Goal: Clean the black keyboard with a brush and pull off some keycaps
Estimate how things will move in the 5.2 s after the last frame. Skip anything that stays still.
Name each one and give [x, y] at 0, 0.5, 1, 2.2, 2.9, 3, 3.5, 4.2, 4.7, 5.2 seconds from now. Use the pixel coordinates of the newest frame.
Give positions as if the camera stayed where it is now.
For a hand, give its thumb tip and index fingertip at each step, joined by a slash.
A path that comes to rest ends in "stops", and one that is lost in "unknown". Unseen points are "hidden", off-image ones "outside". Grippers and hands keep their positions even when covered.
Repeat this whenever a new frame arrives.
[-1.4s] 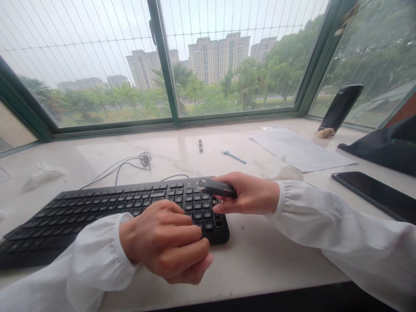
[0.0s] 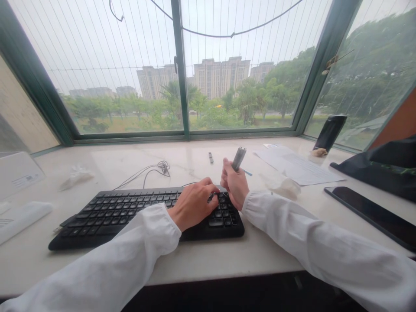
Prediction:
dark folding multi-tool: [238, 160] [236, 161] [234, 162] [232, 159] [224, 168] [222, 168] [231, 162] [232, 165] [227, 166] [223, 187]
right hand: [220, 157]/[228, 171] [222, 157]/[227, 172] [219, 161]/[225, 175] [218, 158]/[222, 173] [207, 174]/[219, 188] [207, 175]/[218, 188] [214, 171]/[222, 183] [215, 172]/[226, 182] [212, 176]/[220, 188] [207, 183]/[219, 197]

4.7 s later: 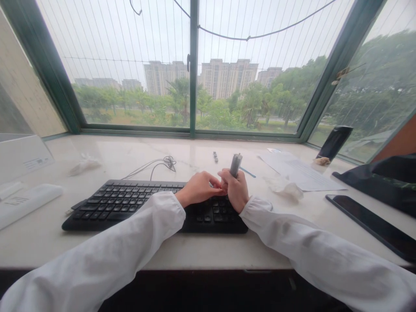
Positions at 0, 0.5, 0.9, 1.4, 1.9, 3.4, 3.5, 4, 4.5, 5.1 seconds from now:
dark folding multi-tool: [235, 166] [231, 185] [243, 163] [233, 168] [231, 168] [232, 170] [232, 171] [231, 172] [232, 172] [243, 157]
left hand: [227, 192]/[222, 195] [224, 192]/[219, 196] [224, 183]/[222, 183] [220, 175]/[220, 175] [219, 178]/[218, 176] [210, 150]/[208, 148] [210, 150]/[207, 148] [212, 153]/[210, 152] [213, 152]/[210, 152] [219, 156]/[217, 155]
right hand: [219, 174]/[227, 186] [215, 180]/[226, 194] [230, 163]/[237, 175] [222, 174]/[224, 179] [222, 174]/[222, 180] [237, 174]/[235, 176] [237, 174]/[235, 176] [236, 175]/[234, 178] [236, 175]/[235, 178] [237, 158]/[238, 169]

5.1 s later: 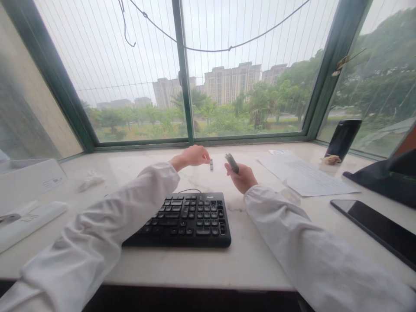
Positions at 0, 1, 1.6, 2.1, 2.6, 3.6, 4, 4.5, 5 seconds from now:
dark folding multi-tool: [233, 164] [230, 173] [224, 173] [224, 172] [212, 180] [218, 186] [220, 176] [214, 183] [214, 181]
small black keycap: [221, 214] hidden hidden hidden hidden hidden [213, 202] [207, 192] [205, 189]
left hand: [210, 164]/[209, 163] [216, 216]/[215, 208] [216, 216]/[215, 208] [214, 212]/[216, 208] [213, 209]/[213, 210] [213, 208]/[212, 207] [210, 202]/[210, 202] [205, 194]/[205, 193] [204, 194]/[203, 190]
right hand: [226, 165]/[228, 176] [214, 169]/[219, 183] [209, 172]/[214, 186] [208, 171]/[216, 187] [195, 183]/[208, 199] [198, 186]/[209, 202] [206, 179]/[215, 188] [204, 193]/[209, 199] [203, 191]/[214, 199]

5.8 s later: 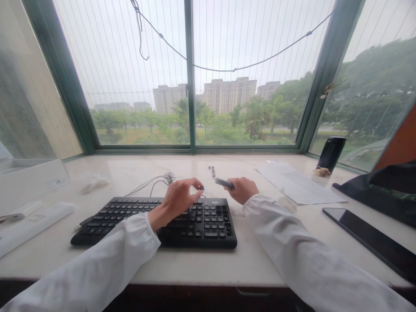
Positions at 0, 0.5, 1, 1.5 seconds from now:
small black keycap: [202, 187] [205, 171] hidden hidden
left hand: [201, 191]/[202, 188] [206, 171]/[204, 169] [210, 169]/[208, 166] [217, 161]/[215, 160]
right hand: [227, 187]/[228, 190] [235, 189]/[234, 189] [234, 192]/[233, 191] [235, 187]/[233, 187]

